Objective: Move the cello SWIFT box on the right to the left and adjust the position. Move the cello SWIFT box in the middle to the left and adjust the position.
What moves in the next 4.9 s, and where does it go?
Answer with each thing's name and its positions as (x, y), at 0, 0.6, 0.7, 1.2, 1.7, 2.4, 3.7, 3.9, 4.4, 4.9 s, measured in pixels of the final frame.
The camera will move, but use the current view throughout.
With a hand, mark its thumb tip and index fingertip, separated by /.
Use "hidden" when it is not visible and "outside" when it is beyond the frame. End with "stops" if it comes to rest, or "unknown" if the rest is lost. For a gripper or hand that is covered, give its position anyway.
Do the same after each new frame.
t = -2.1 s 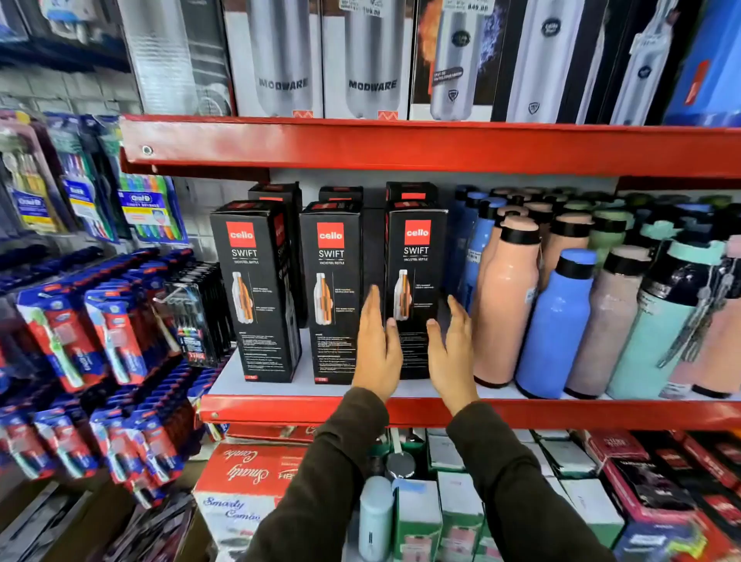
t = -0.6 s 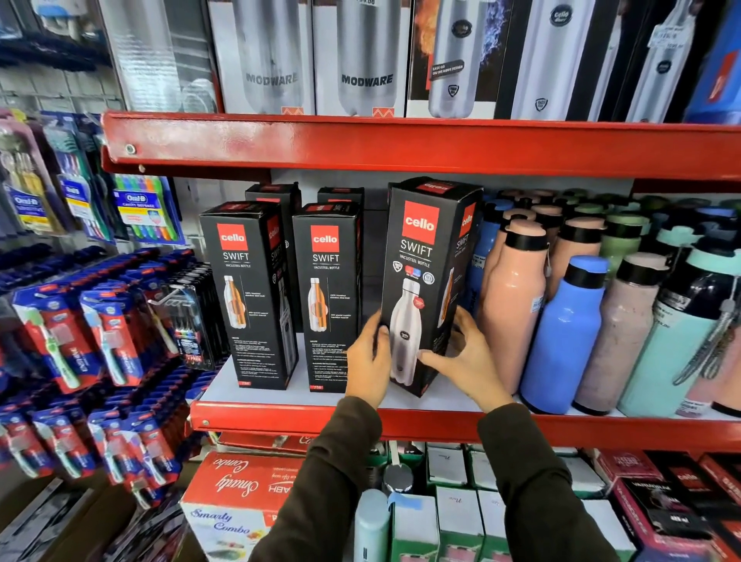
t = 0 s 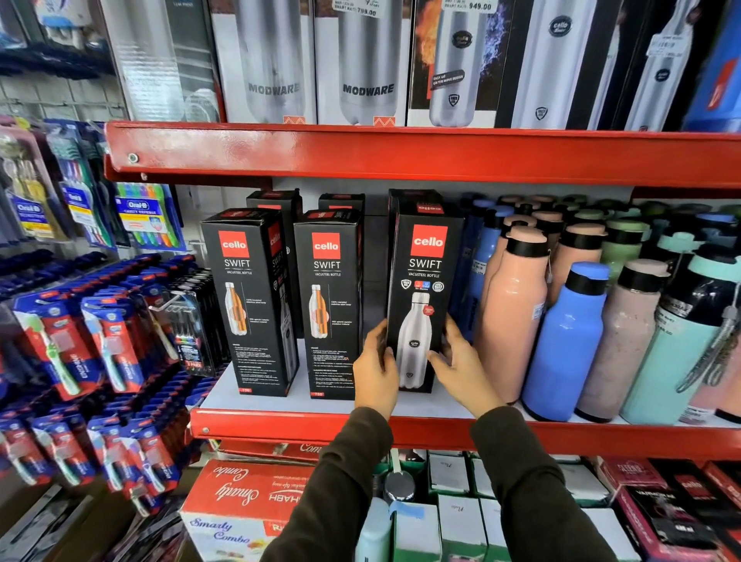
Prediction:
black cello SWIFT bottle box: (331, 305) (331, 305) (331, 305) (331, 305) (335, 303) (342, 292) (338, 302) stops
left hand: (386, 353)/(386, 322) (384, 356)/(382, 325) (386, 358)/(381, 326) (361, 349)/(360, 319) (311, 357)/(305, 340) (282, 343)/(307, 336) (304, 359)/(306, 337) (306, 359)/(306, 338) (302, 362)/(297, 334) (227, 348)/(210, 321)
right hand: (429, 354)/(438, 309) (428, 356)/(436, 314) (427, 357)/(437, 323) (409, 354)/(415, 343) (349, 358)/(358, 334) (309, 360)/(354, 327) (348, 363)/(360, 325) (351, 361)/(362, 328) (347, 364)/(357, 333) (284, 355)/(288, 327)

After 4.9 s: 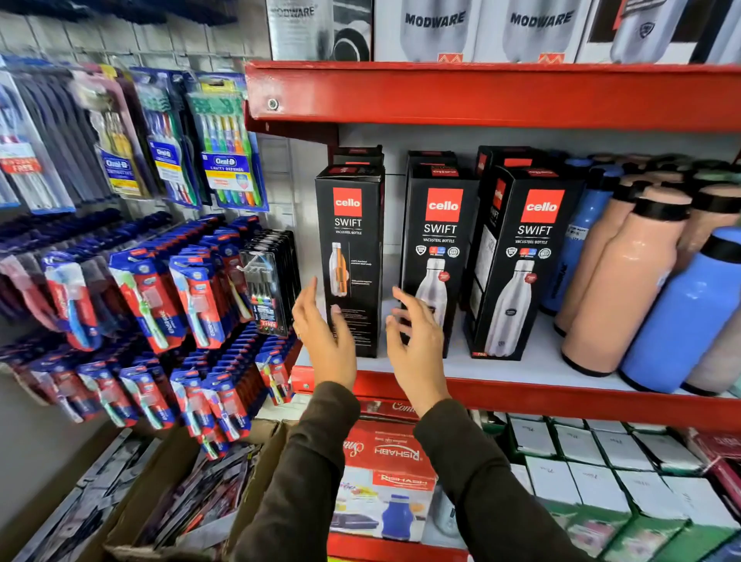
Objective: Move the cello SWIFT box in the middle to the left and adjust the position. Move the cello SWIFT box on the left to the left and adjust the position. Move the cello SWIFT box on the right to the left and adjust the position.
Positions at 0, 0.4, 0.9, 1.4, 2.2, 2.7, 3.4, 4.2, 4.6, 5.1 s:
black cello SWIFT bottle box: (351, 262) (351, 263) (359, 251) (345, 258) (352, 259) (351, 263) (345, 272) stops
left hand: (334, 309)/(316, 281) (326, 306)/(325, 290) (308, 304)/(327, 287) (308, 289)/(321, 280) (323, 300)/(325, 285) (326, 305)/(322, 288) (320, 322)/(318, 306) (408, 313)/(396, 292) (406, 310)/(400, 298) (403, 328)/(395, 313)
right hand: (393, 318)/(395, 290) (373, 318)/(380, 292) (331, 311)/(373, 277) (333, 318)/(374, 266) (366, 316)/(379, 273) (365, 309)/(374, 283) (366, 326)/(375, 304) (448, 315)/(459, 298) (448, 315)/(457, 303) (453, 336)/(458, 317)

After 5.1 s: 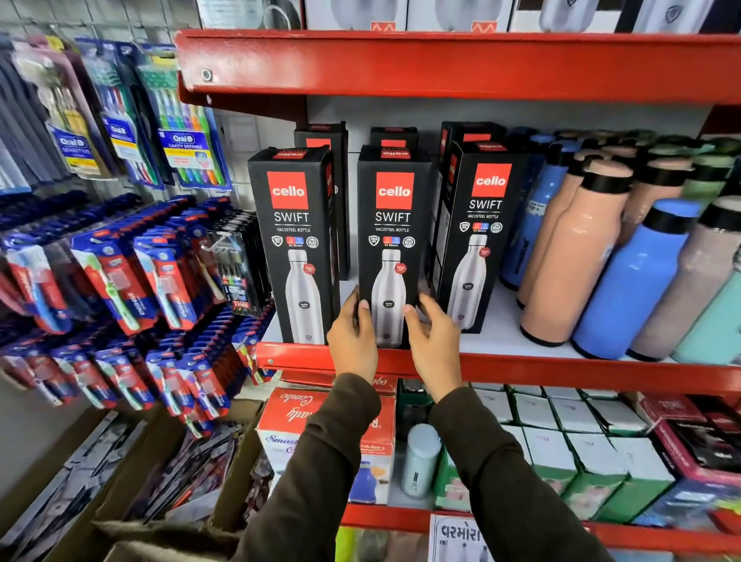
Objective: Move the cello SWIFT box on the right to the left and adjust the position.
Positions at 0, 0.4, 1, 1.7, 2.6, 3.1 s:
black cello SWIFT bottle box: (476, 240) (476, 240) (476, 240) (472, 243) (489, 259) (489, 258)
left hand: (360, 303)/(355, 288) (361, 308)/(353, 293) (441, 297)/(429, 258) (446, 290)/(441, 285) (458, 311)/(449, 299) (461, 313)/(450, 302)
right hand: (409, 310)/(416, 292) (411, 315)/(418, 296) (493, 295)/(503, 272) (492, 293)/(490, 282) (512, 316)/(508, 303) (512, 317)/(507, 304)

